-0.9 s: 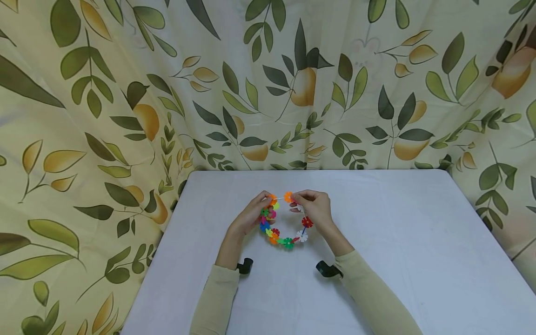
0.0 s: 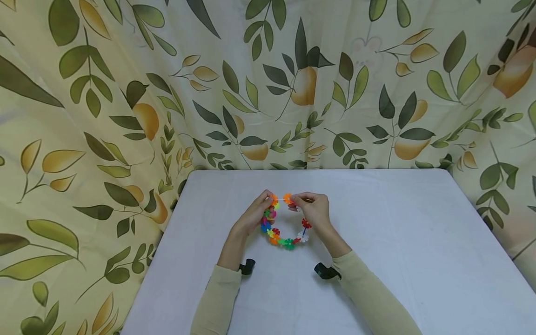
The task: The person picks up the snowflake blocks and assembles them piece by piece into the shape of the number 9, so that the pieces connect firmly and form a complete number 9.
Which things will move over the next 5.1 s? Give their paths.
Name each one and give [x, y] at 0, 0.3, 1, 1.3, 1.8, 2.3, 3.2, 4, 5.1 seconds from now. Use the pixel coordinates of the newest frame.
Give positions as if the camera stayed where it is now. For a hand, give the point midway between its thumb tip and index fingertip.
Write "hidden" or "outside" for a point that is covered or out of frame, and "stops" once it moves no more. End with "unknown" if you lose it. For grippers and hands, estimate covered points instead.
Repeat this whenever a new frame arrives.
multicolored snowflake block ring assembly: [286, 221] [284, 222] [276, 229] [273, 229] [273, 230] [275, 230] [276, 231] [273, 229] [271, 231]
left hand: [284, 200] [283, 202] [279, 207] [275, 209] [276, 210] [280, 209] [283, 208] stops
right hand: [300, 197] [301, 198] [297, 201] [289, 201] [286, 205] [289, 195] [288, 194] [287, 198] [292, 201]

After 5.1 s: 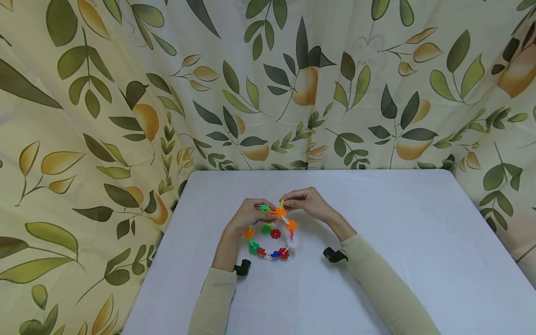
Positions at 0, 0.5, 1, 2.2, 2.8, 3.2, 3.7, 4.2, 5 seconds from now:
red snowflake block: [276, 234] [276, 234] [276, 234] [277, 232] [281, 206] [279, 195] [276, 196] [274, 201] [272, 202]
right hand: [293, 202] [292, 204] [292, 206] [285, 229] [291, 204] [290, 192] [288, 193] [286, 198] [283, 200]

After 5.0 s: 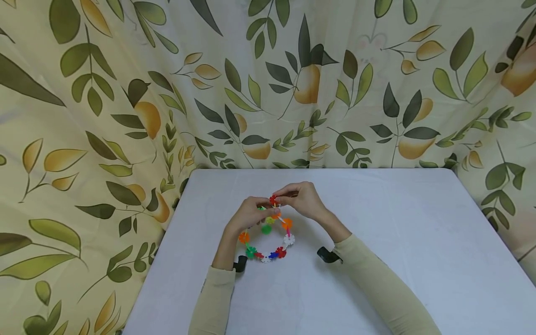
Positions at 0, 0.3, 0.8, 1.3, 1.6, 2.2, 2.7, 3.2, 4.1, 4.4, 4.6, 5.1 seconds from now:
right hand: [285, 198] [285, 198] [286, 194] [283, 197] [283, 199] [283, 192] [283, 195] [283, 199] [284, 202] [283, 212] [284, 212] [290, 202]

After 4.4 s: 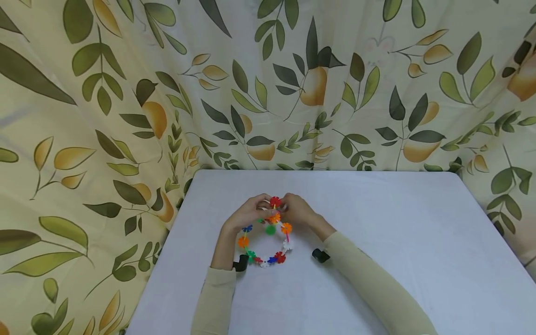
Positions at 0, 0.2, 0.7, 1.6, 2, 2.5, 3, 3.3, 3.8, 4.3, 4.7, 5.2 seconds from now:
pink snowflake block: hidden hidden [284, 203] [286, 193] [285, 193] [286, 196] [286, 197] [285, 196] [276, 195] stops
left hand: [286, 209] [287, 207] [287, 207] [291, 202] [289, 202] [290, 204] [289, 204] [287, 204] [284, 198] [288, 196] stops
right hand: [287, 213] [289, 214] [295, 204] [297, 194] [297, 193] [296, 195] [297, 198] [294, 197] [287, 211] [287, 216] [289, 213] [297, 187]

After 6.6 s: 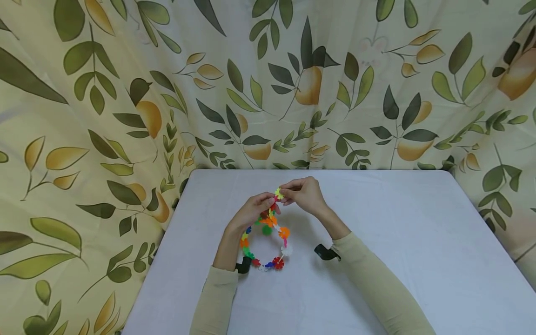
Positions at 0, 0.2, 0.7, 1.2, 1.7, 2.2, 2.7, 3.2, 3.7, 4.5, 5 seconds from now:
red snowflake block: [274, 207] [274, 206] [267, 205] [264, 205] [264, 204] [262, 205] [265, 205] [266, 205] [269, 207] [261, 206] [261, 207]
pink snowflake block: [276, 200] [276, 199] [270, 197] [266, 197] [267, 197] [265, 197] [268, 198] [270, 199] [272, 201] [263, 199] [264, 200]
yellow snowflake block: [279, 194] [279, 192] [273, 190] [269, 190] [268, 190] [267, 189] [270, 190] [273, 191] [273, 192] [265, 190] [266, 192]
green snowflake block: hidden hidden hidden [272, 209] [275, 205] [278, 190] [278, 188] [280, 189] [279, 190] [272, 189] [274, 190]
left hand: [286, 200] [285, 199] [280, 196] [276, 195] [277, 196] [277, 193] [279, 193] [282, 192] [283, 189] [274, 190] [275, 194]
right hand: [289, 190] [289, 190] [288, 194] [279, 210] [286, 204] [291, 190] [291, 187] [291, 189] [292, 191] [279, 210] [277, 213]

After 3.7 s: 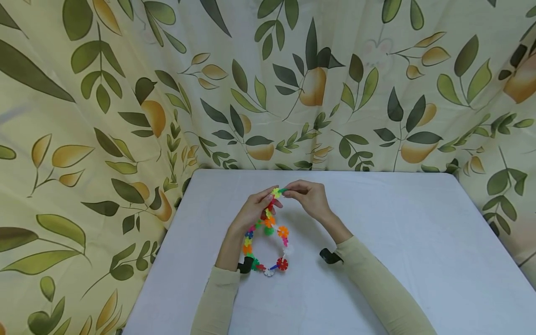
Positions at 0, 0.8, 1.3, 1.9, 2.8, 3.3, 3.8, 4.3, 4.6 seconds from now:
yellow snowflake block: [268, 214] [263, 213] [263, 214] [263, 216] [265, 216] [265, 216] [264, 218] [259, 217] [257, 216]
red snowflake block: [271, 207] [264, 207] [263, 207] [262, 208] [264, 209] [266, 209] [266, 210] [262, 210] [259, 209]
yellow snowflake block: [276, 193] [268, 191] [269, 193] [267, 194] [270, 194] [271, 194] [270, 195] [262, 192] [260, 193]
green snowflake block: [282, 191] [275, 190] [277, 191] [274, 192] [277, 192] [277, 192] [275, 196] [272, 192] [269, 193]
red snowflake block: hidden hidden hidden [281, 203] [286, 188] [284, 190] [282, 193] [279, 192] [277, 192]
right hand: [294, 191] [281, 211] [280, 213] [289, 204] [297, 185] [296, 187] [294, 190] [294, 187] [284, 211]

